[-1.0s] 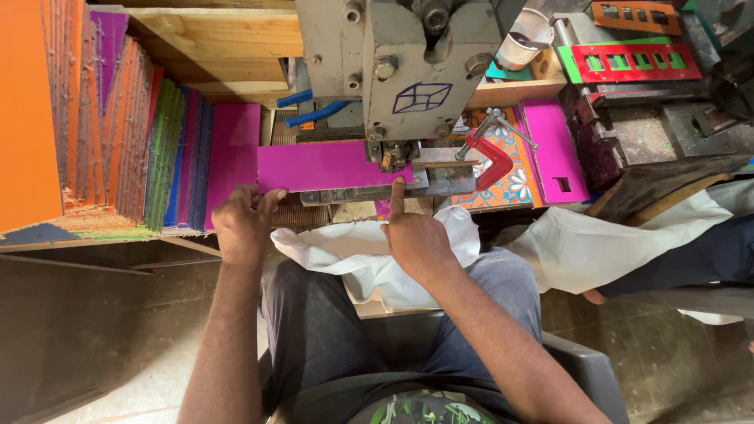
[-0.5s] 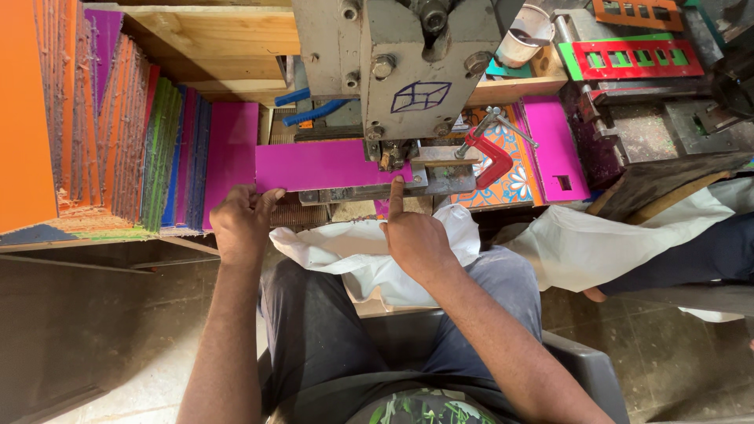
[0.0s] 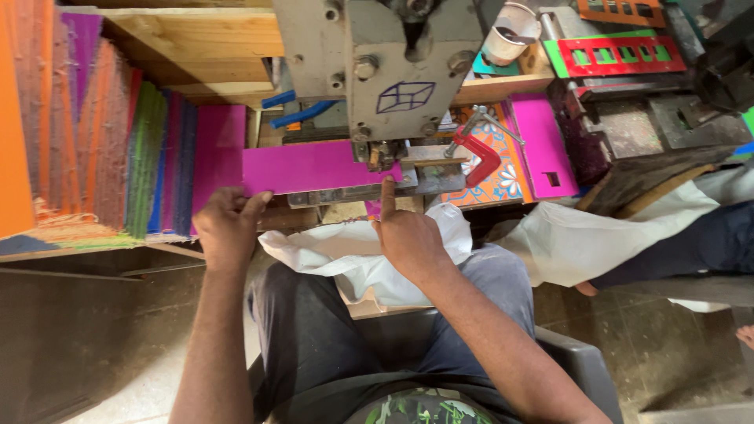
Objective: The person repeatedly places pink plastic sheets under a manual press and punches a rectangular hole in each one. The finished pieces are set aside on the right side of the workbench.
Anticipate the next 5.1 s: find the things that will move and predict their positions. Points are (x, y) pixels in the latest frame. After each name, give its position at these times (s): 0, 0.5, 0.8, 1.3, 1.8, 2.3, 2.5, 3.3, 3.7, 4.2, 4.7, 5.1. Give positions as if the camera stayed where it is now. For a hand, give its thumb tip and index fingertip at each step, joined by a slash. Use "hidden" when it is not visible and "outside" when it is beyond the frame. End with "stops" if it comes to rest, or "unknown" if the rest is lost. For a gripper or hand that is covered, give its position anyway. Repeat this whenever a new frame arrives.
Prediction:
pink plastic sheet: (322, 167) (322, 171) (309, 202) (386, 264) (563, 181) (539, 139) (542, 139) (540, 146) stops
pink plastic sheet: (219, 165) (219, 165) (219, 165) (219, 165) (219, 165) (219, 165) (230, 176) (233, 172) (218, 176) (229, 189) (251, 205) (275, 177)
left hand: (265, 192)/(246, 194) (248, 184)/(256, 193) (236, 221)/(238, 233) (281, 263)/(280, 260) (247, 233)/(235, 209) (248, 230)/(227, 206) (244, 241)/(235, 211) (261, 202)/(223, 178) (245, 217)/(203, 189) (249, 235)/(211, 209) (214, 235)/(167, 217) (220, 187)/(222, 198)
right hand: (374, 226)/(392, 178) (374, 226)/(391, 180) (372, 258)/(383, 210) (448, 318)/(445, 253) (555, 240)/(586, 220) (528, 178)/(547, 165) (533, 175)/(553, 160) (403, 279)/(399, 263) (381, 264)/(380, 245) (358, 263)/(359, 227) (300, 208)/(287, 178) (303, 211)/(304, 176)

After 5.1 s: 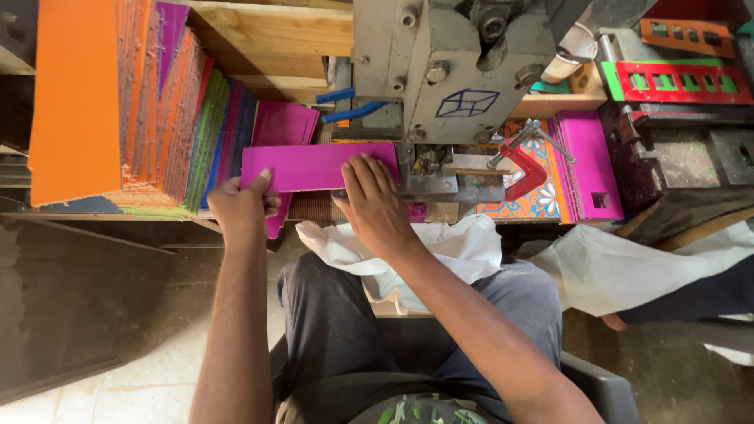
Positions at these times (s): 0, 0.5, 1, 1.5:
left hand: (268, 170)/(268, 181) (273, 165)/(274, 174) (251, 177)/(244, 174) (255, 183)/(251, 173)
right hand: (343, 203)/(349, 169) (384, 227)/(398, 187) (380, 228)/(396, 186) (386, 229)/(403, 186)

